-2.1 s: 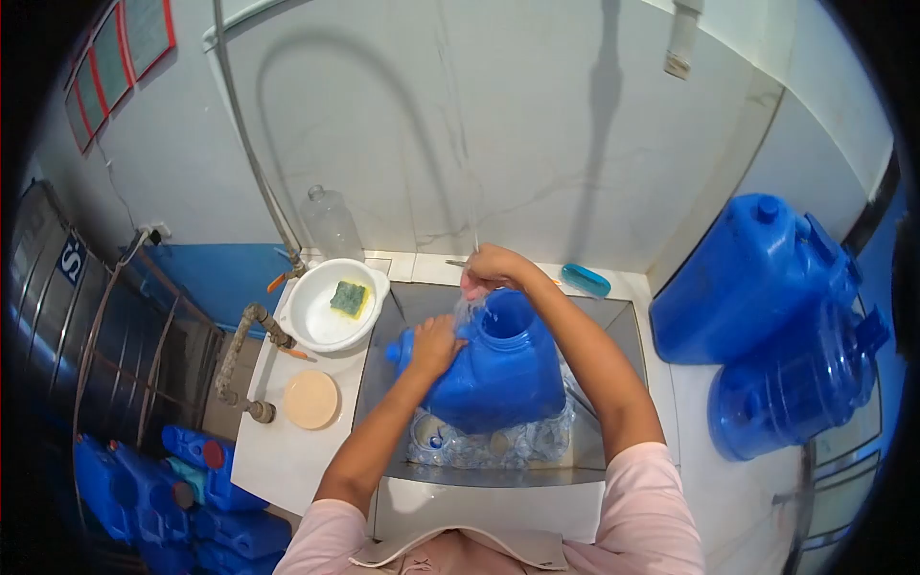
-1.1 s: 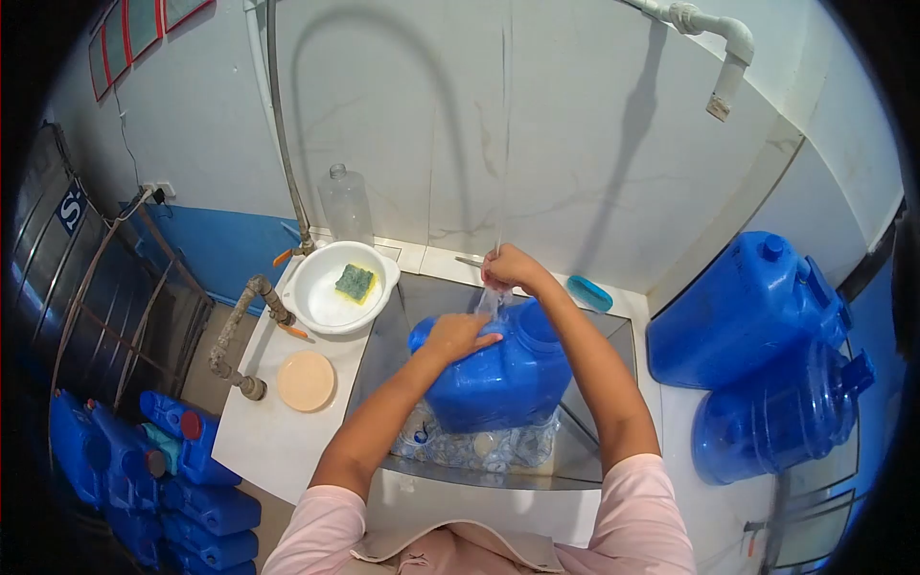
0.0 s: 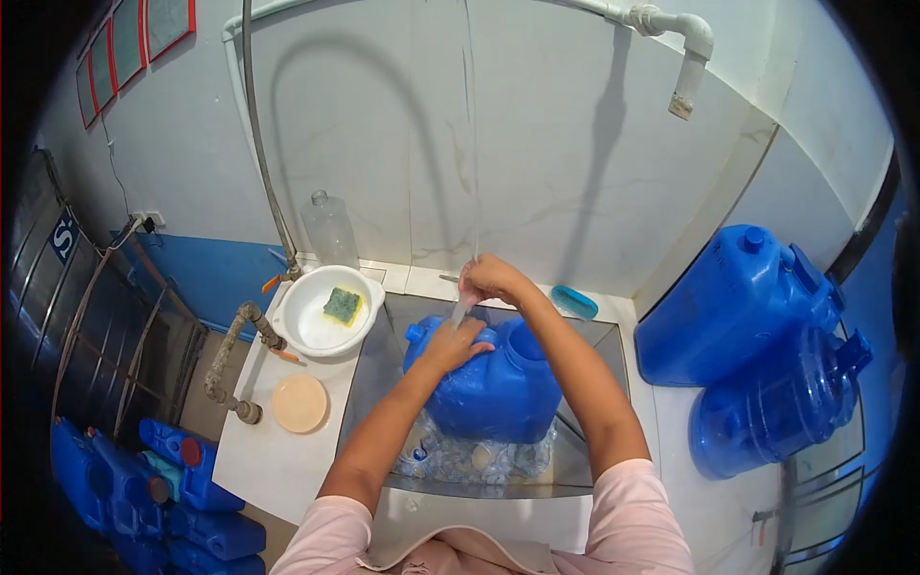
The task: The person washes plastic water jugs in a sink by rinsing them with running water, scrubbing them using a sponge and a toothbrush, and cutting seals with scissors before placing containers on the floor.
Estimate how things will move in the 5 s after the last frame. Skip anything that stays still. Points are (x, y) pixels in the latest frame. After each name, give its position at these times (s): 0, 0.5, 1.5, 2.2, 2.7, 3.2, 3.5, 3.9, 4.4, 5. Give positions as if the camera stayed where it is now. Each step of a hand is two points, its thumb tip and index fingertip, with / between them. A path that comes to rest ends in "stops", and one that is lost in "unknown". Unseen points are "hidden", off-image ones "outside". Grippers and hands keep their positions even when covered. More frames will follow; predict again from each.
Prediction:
blue plastic water jug: (489, 385) (469, 410) (351, 350) (350, 385) (388, 372) (516, 400) (559, 354) (497, 392) (466, 411) (463, 400)
left hand: (493, 344)/(478, 326) (466, 370)/(460, 378) (262, 445)/(291, 433) (254, 476)/(286, 470) (220, 444)/(251, 425) (579, 410)/(548, 311) (735, 402)/(709, 300) (386, 348)/(380, 322) (453, 400)/(438, 386) (444, 377)/(432, 360)
right hand: (464, 285)/(460, 288) (461, 371)/(453, 337) (435, 183)/(453, 168) (418, 226)/(446, 217) (530, 266)/(529, 249) (558, 405)/(547, 393) (550, 399)/(538, 388) (605, 370)/(608, 354) (462, 356)/(461, 335) (465, 294)/(463, 300)

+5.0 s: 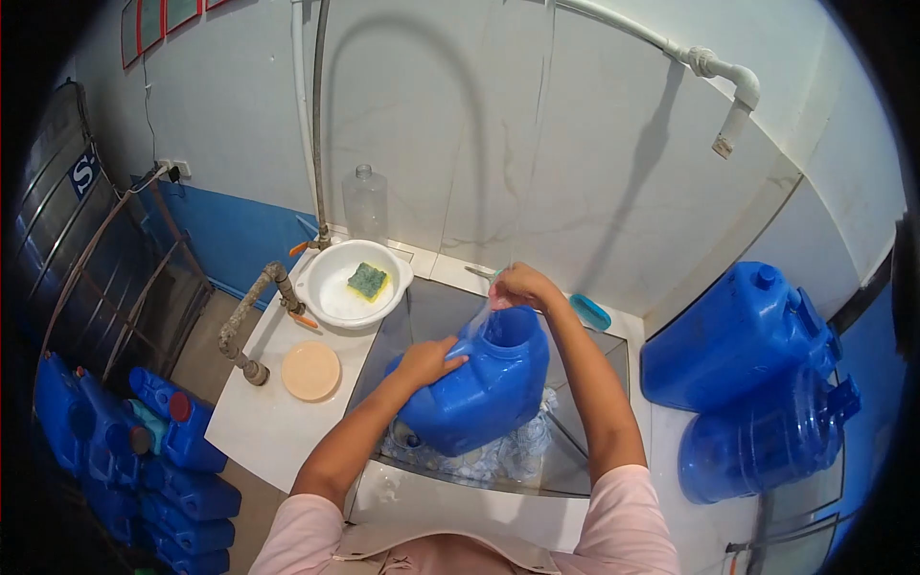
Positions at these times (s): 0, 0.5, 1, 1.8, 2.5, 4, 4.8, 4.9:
blue plastic water jug: (477, 388) (503, 381) (475, 389) (463, 338) (417, 348) (346, 332) (393, 336) (407, 337)
left hand: (463, 363)/(453, 346) (513, 341)/(513, 324) (460, 347)/(448, 355) (379, 388)/(390, 396) (315, 436)/(347, 433) (224, 414)/(256, 415) (248, 416)/(278, 401) (237, 401)/(264, 380)
right hand: (496, 286)/(493, 292) (498, 277)/(493, 282) (493, 279)/(489, 284) (478, 249)/(496, 204) (498, 190)/(512, 181) (490, 185)/(509, 189) (514, 227)/(516, 207) (539, 257)/(535, 239)

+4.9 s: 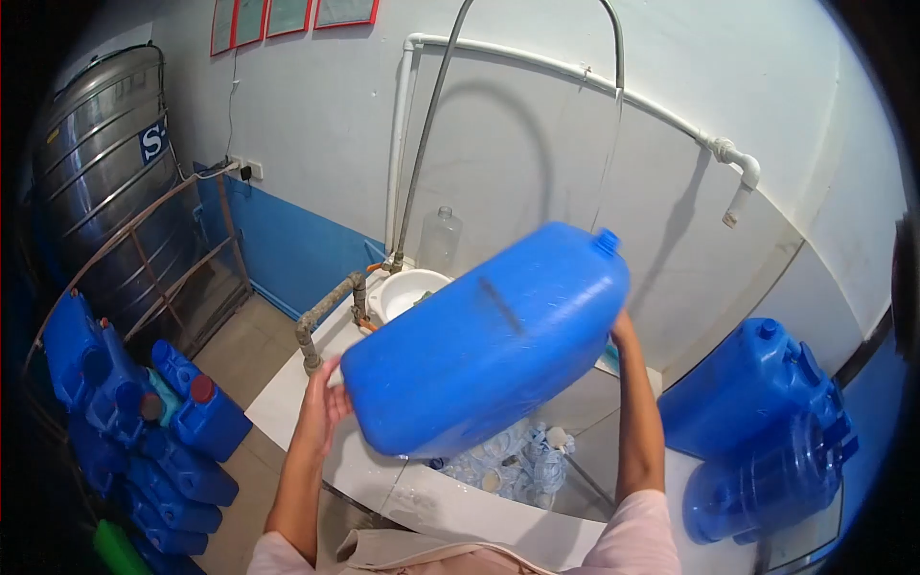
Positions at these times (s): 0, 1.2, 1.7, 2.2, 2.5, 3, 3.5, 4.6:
blue plastic water jug: (486, 342) (628, 397) (630, 396) (631, 402) (628, 399) (622, 396) (623, 369) (566, 421)
orange valve lever: (369, 329) (355, 299) (361, 302) (358, 297) (357, 297) (367, 315) (377, 329) (377, 329)
left hand: (332, 368)/(351, 360) (349, 292)/(353, 289) (367, 300)/(352, 288) (373, 299)/(354, 282) (373, 300)/(352, 283) (379, 319)/(368, 297) (417, 293)/(414, 274) (553, 385)/(558, 368)
right hand: (589, 298)/(585, 285) (591, 434)/(581, 420) (569, 434)/(569, 423) (560, 433)/(568, 426) (555, 434)/(562, 427) (554, 432)/(565, 420) (578, 412)/(583, 402) (585, 406)/(592, 393)

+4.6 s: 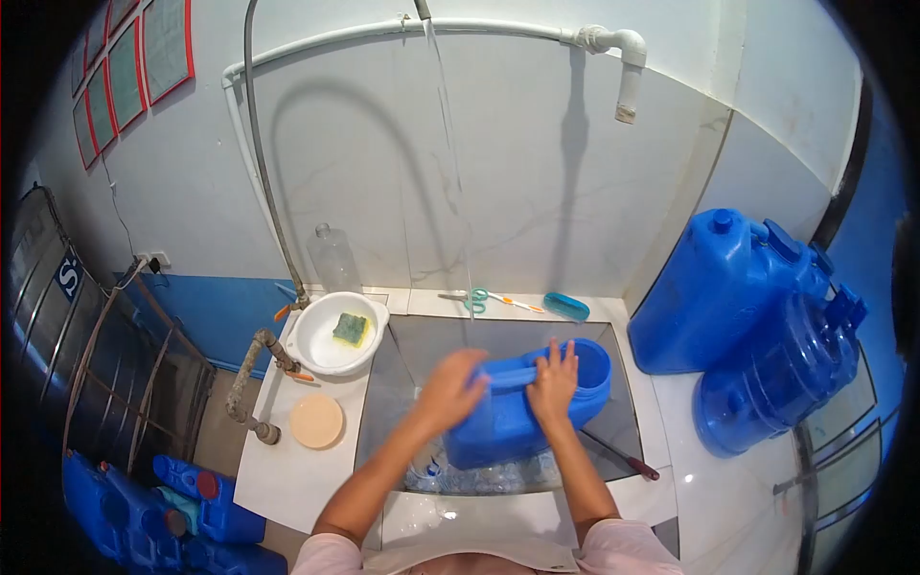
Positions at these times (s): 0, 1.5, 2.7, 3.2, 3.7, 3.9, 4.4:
blue plastic water jug: (517, 405) (445, 407) (392, 409) (388, 409) (390, 410) (382, 408) (394, 406)
teal scrub brush: (566, 306) (578, 299) hidden (502, 362) (500, 349) hidden hidden
left hand: (481, 379)/(481, 357) (375, 410)/(374, 387) (307, 434)/(307, 418) (314, 432)/(316, 417) (307, 425)/(311, 410) (290, 421)/(295, 403) (300, 411)/(304, 393)
right hand: (538, 377)/(540, 361) (583, 304)/(588, 298) (485, 365)/(474, 370) (507, 349)/(490, 353) (501, 347)/(488, 352) (453, 413)/(442, 422) (457, 427)/(451, 438)

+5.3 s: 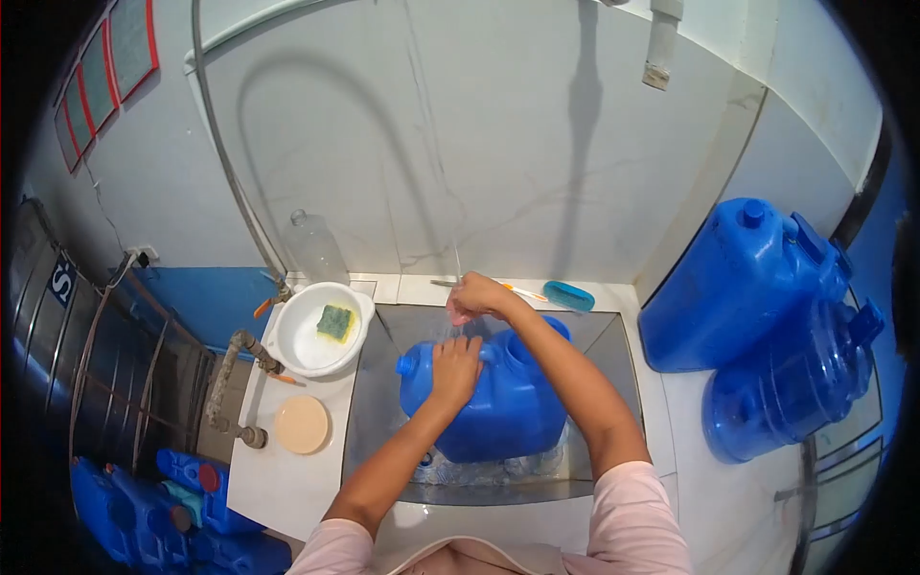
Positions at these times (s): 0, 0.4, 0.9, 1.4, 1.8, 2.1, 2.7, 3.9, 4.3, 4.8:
blue plastic water jug: (492, 400) (485, 395) (524, 427) (529, 448) (519, 452) (519, 452) (519, 452) (519, 452) (539, 454) (507, 433)
round beige lid: (302, 424) (302, 424) (302, 424) (300, 416) (418, 359) (474, 343) (463, 323) (470, 298) (473, 302) (460, 291)
left hand: (483, 361)/(478, 339) (469, 342)/(461, 329) (378, 399)/(377, 386) (322, 429)/(281, 393) (390, 335)/(415, 340) (445, 325)/(454, 326) (456, 358)/(462, 348) (441, 330)/(443, 323) (544, 470)/(548, 456) (497, 454)/(498, 442)
right hand: (451, 301)/(450, 308) (454, 296)/(449, 304) (523, 405)/(533, 416) (571, 436)/(568, 439) (464, 285)/(462, 298) (451, 288)/(448, 300) (457, 283)/(453, 292) (473, 342)/(456, 326) (476, 342)/(460, 331) (468, 336)/(452, 327)

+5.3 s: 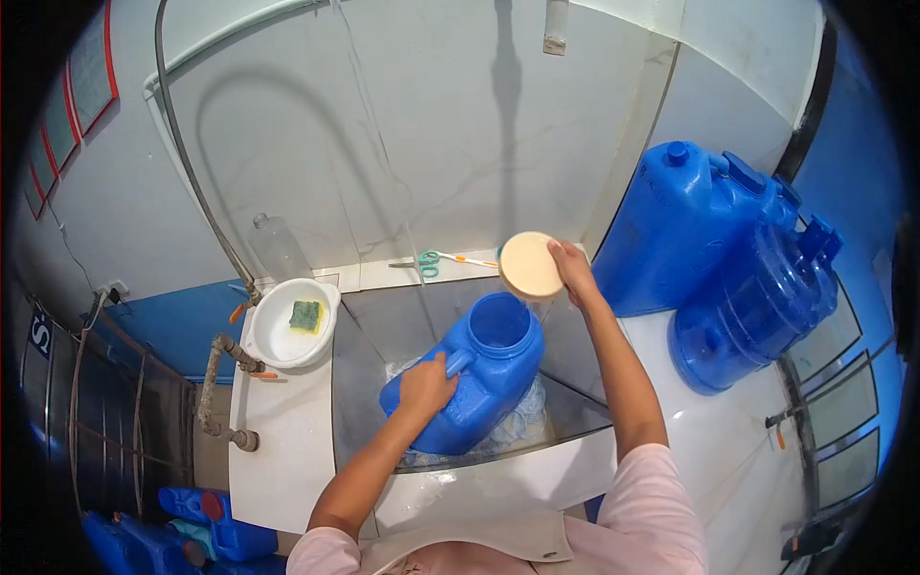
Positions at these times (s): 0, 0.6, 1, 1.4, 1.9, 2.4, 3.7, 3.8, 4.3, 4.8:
blue plastic water jug: (470, 378) (472, 383) (482, 381) (482, 382) (465, 387) (447, 378) (438, 390) (438, 387) (461, 366) (454, 369)
round beige lid: (532, 264) (534, 330) (542, 316) (542, 342) (500, 327) (403, 311) (375, 330) (388, 321) (492, 307) (462, 405)
left hand: (454, 376)/(441, 366) (473, 369)/(467, 353) (491, 368)/(482, 356) (481, 368)/(475, 353) (450, 377)/(439, 364) (405, 367)/(387, 366) (388, 379)/(382, 392) (391, 371)/(380, 380) (449, 322)/(440, 303) (432, 357)/(438, 344)
right hand: (547, 245)/(544, 246) (523, 365)/(499, 324) (510, 320)/(533, 285) (507, 281)/(520, 249) (420, 263)/(418, 269) (416, 272)/(410, 281) (420, 271)/(422, 277) (411, 267)/(410, 273) (404, 259)/(401, 267) (410, 260)/(410, 270)

